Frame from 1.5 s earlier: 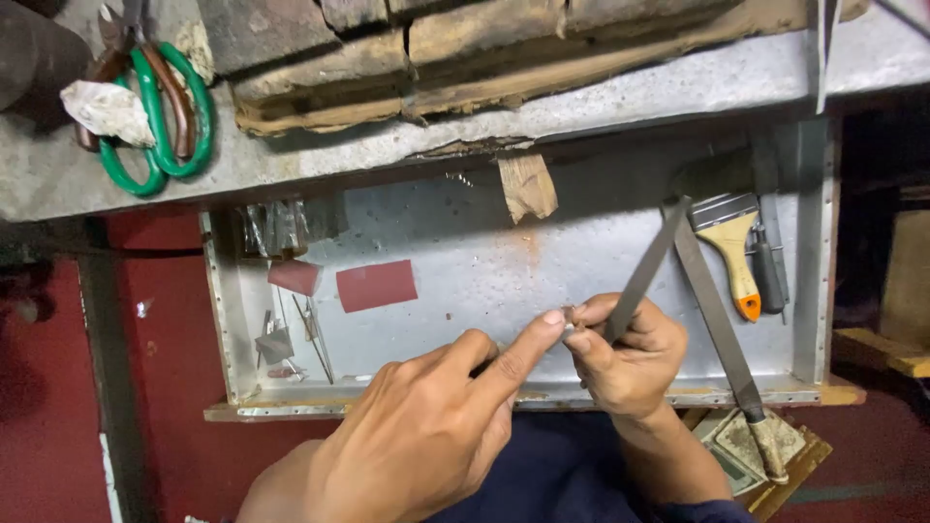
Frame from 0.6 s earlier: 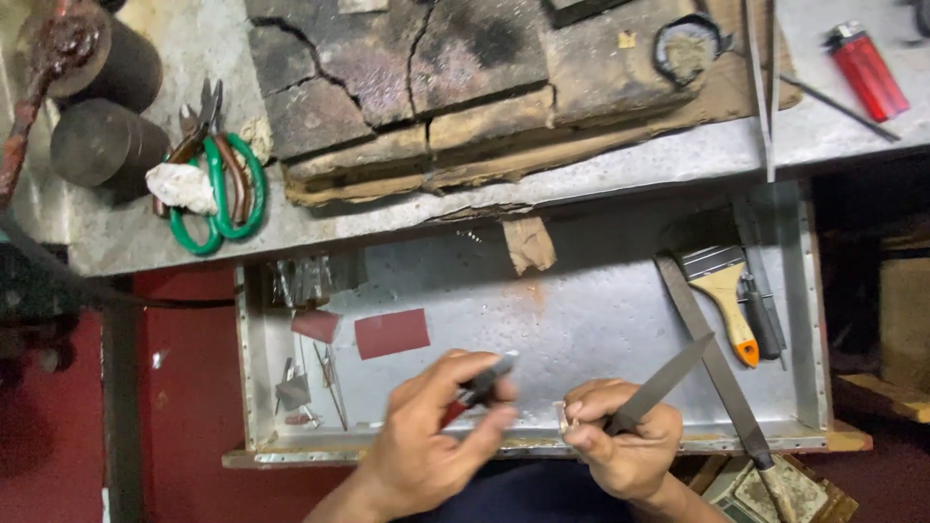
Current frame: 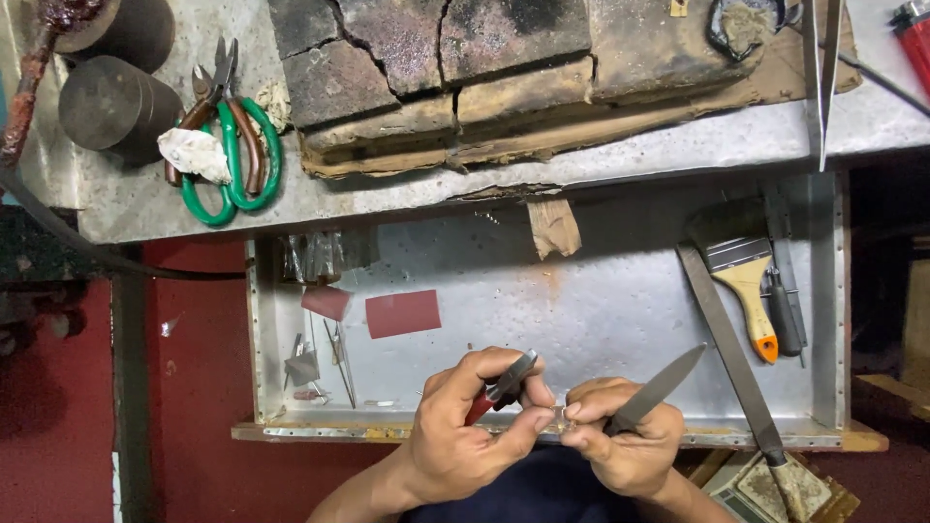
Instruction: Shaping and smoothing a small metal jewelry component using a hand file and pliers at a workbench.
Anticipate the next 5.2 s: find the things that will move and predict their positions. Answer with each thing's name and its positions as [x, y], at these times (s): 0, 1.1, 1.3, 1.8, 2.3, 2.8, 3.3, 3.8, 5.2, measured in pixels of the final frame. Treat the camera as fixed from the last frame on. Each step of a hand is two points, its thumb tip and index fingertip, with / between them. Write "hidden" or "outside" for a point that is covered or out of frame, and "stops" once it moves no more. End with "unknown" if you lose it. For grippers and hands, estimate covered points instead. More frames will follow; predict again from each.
pointed steel hand file: [654, 391] [660, 372] [650, 366] [646, 360] [646, 363] [666, 361] [708, 371] [702, 366] [686, 367]
small metal jewelry piece: [561, 418] [567, 414] [568, 405] [567, 398] [566, 401] [576, 397] [592, 406] stops
left hand: [550, 412]/[535, 363] [555, 412]/[532, 369] [559, 414]/[537, 372] [558, 410]/[538, 364] [559, 409]/[539, 363] [570, 409]/[548, 360] [586, 423]/[565, 365] [579, 421]/[561, 363] [574, 406]/[561, 353]
right hand: [566, 433]/[573, 419] [584, 417]/[583, 392] [585, 402]/[575, 382] [585, 402]/[572, 382] [586, 400]/[574, 382] [595, 396]/[590, 374] [609, 407]/[607, 382] [605, 408]/[602, 386] [588, 411]/[596, 385]

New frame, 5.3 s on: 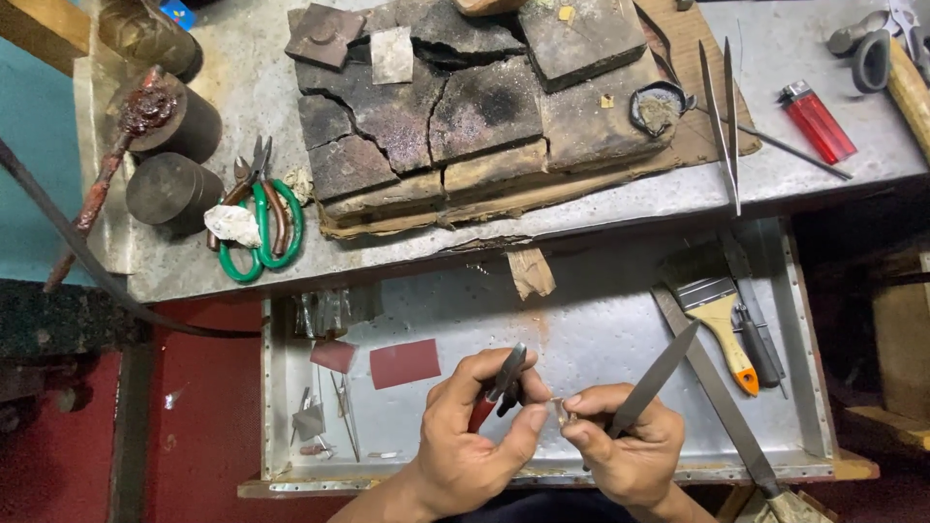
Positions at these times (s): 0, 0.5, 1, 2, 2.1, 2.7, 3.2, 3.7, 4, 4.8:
pointed steel hand file: [650, 385] [660, 360] [653, 362] [591, 328] [573, 321] [549, 349] [580, 338] [585, 307] [569, 303] [557, 322]
red-handled pliers: [494, 391] [520, 407] [519, 397] [478, 330] [477, 328] [485, 312] [505, 395] [511, 363] [504, 352] [476, 311]
small metal jewelry piece: [562, 411] [573, 377] [570, 375] [524, 303] [526, 304] [529, 307] [555, 380] [550, 351] [537, 338] [519, 296]
left hand: [541, 409]/[530, 357] [500, 431]/[540, 376] [496, 424]/[533, 369] [491, 353]/[505, 303] [490, 346]/[509, 303] [484, 318]/[514, 309] [513, 407]/[545, 382] [481, 392]/[518, 342] [496, 382]/[508, 332] [484, 317]/[511, 302]
right hand: [570, 427]/[576, 405] [577, 389]/[583, 374] [573, 390]/[580, 373] [593, 370]/[589, 331] [579, 381]/[582, 338] [562, 394]/[561, 352] [558, 384]/[549, 363] [559, 356]/[558, 351] [555, 352]/[556, 325] [592, 377]/[590, 345]

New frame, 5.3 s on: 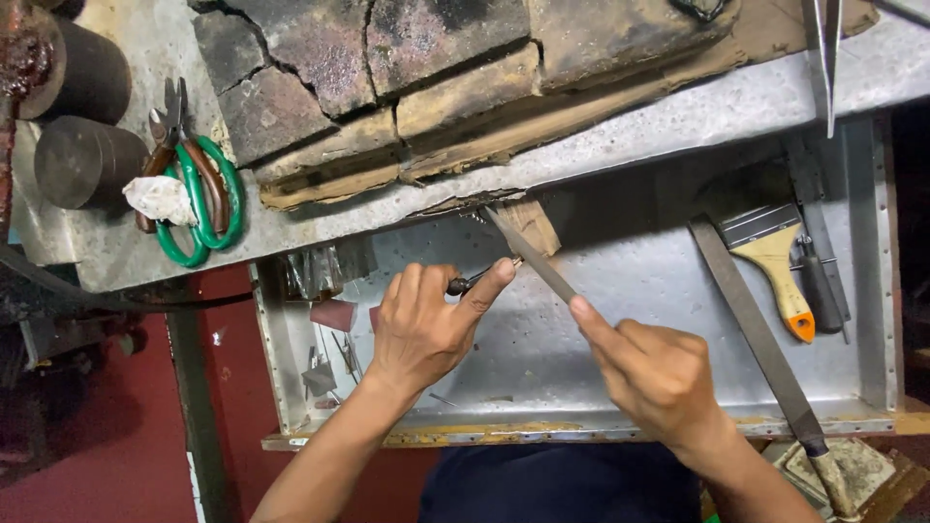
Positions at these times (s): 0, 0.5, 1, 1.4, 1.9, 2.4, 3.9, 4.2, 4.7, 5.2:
pointed steel hand file: [542, 266] [574, 299] [556, 284] [554, 281] [543, 269] [576, 293] [571, 290] [542, 266] [574, 294] [555, 284]
right hand: [596, 325]/[583, 304] [619, 360]/[616, 335] [605, 336]/[591, 318] [606, 334]/[590, 317] [597, 327]/[584, 307] [618, 354]/[613, 331] [613, 349]/[609, 328] [598, 324]/[585, 304] [616, 355]/[613, 332] [603, 338]/[591, 319]

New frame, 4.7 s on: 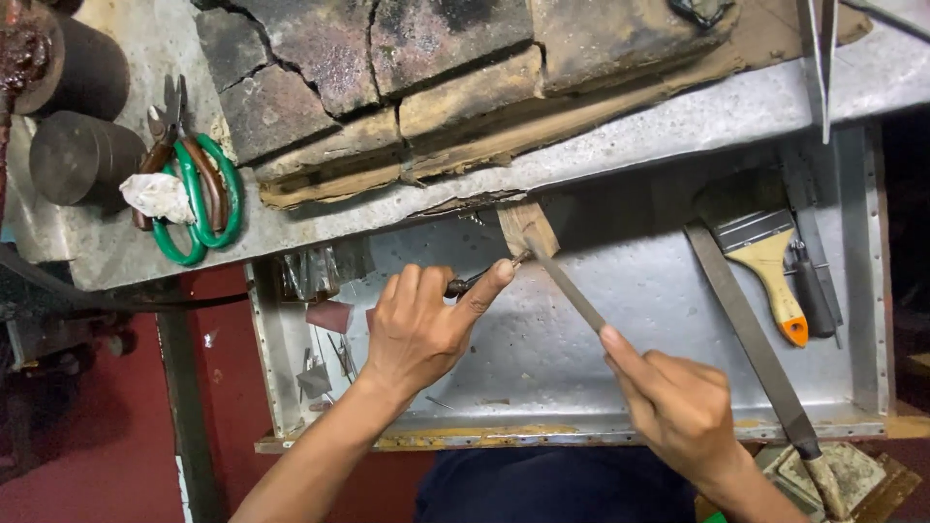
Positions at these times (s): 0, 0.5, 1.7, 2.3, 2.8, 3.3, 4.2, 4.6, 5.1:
pointed steel hand file: [573, 293] [553, 283] [542, 269] [582, 284] [588, 297] [714, 326] [738, 291] [655, 350] [664, 345]
red-handled pliers: [458, 288] [459, 286] [459, 288] [500, 351] [508, 372] [488, 432] [512, 460] [502, 448] [503, 439]
small metal jewelry piece: [519, 260] [516, 261] [514, 263] [566, 329] [576, 350] [591, 405] [582, 457] [575, 437] [576, 428]
left hand: [446, 281]/[503, 273] [449, 280]/[504, 272] [448, 284]/[503, 271] [499, 339]/[551, 348] [486, 359]/[567, 360] [568, 445]/[519, 402] [582, 462]/[543, 438] [574, 454]/[534, 421] [574, 445]/[534, 413]
right hand: [614, 355]/[611, 332] [601, 338]/[589, 318] [594, 320]/[577, 305] [559, 355]/[577, 332] [567, 367]/[583, 348] [612, 415]/[608, 401] [619, 388]/[627, 376] [585, 443]/[585, 421] [588, 438]/[588, 417]

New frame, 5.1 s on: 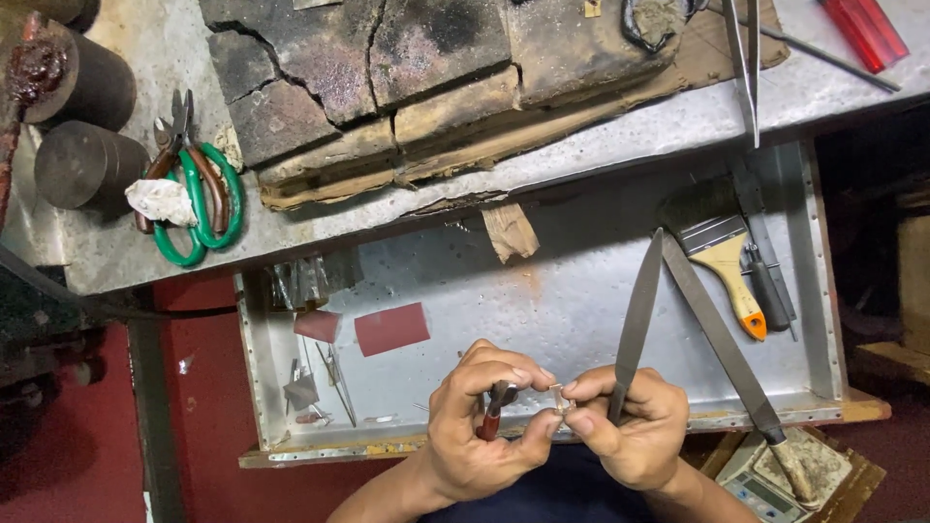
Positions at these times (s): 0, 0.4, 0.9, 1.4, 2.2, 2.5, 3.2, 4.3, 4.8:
pointed steel hand file: [636, 325] [635, 318] [619, 357] [637, 348] [619, 352] [618, 347] [621, 377] [626, 290] [559, 297]
red-handled pliers: [496, 405] [492, 417] [493, 396] [490, 397] [493, 394] [493, 393] [493, 388] [521, 359] hidden
small metal jewelry piece: [561, 400] [565, 399] [563, 402] [569, 401] [566, 400] [566, 398] [563, 397] [561, 335] [525, 261]
left hand: [560, 409]/[523, 377] [549, 406]/[524, 391] [543, 412]/[520, 366] [548, 411]/[522, 376] [549, 405]/[522, 375] [548, 405]/[524, 374] [542, 394]/[521, 368] [505, 388]/[531, 333] [497, 327]/[512, 257]
right hand: [572, 412]/[571, 396] [581, 397]/[573, 383] [561, 410]/[571, 378] [579, 409]/[581, 378] [569, 409]/[573, 378] [570, 410]/[572, 375] [559, 411]/[573, 379] [565, 353]/[577, 329] [558, 359]/[570, 319]

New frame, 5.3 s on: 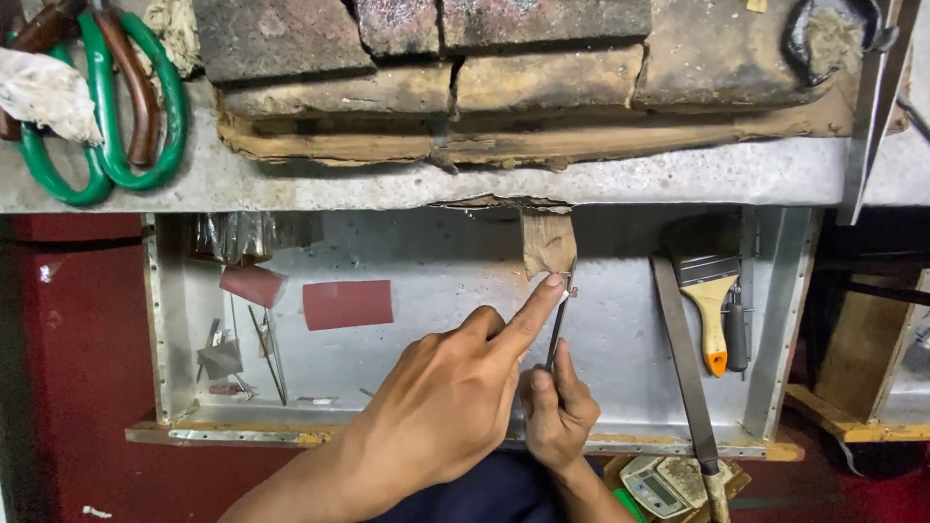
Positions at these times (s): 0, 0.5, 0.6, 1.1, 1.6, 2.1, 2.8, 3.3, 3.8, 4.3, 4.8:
left hand: [517, 364]/[553, 276] [510, 360]/[554, 278] [509, 356]/[556, 277] [514, 355]/[555, 279] [503, 355]/[555, 279] [504, 360]/[555, 281] [507, 356]/[555, 278] [514, 351]/[556, 279] [511, 348]/[558, 277] stops

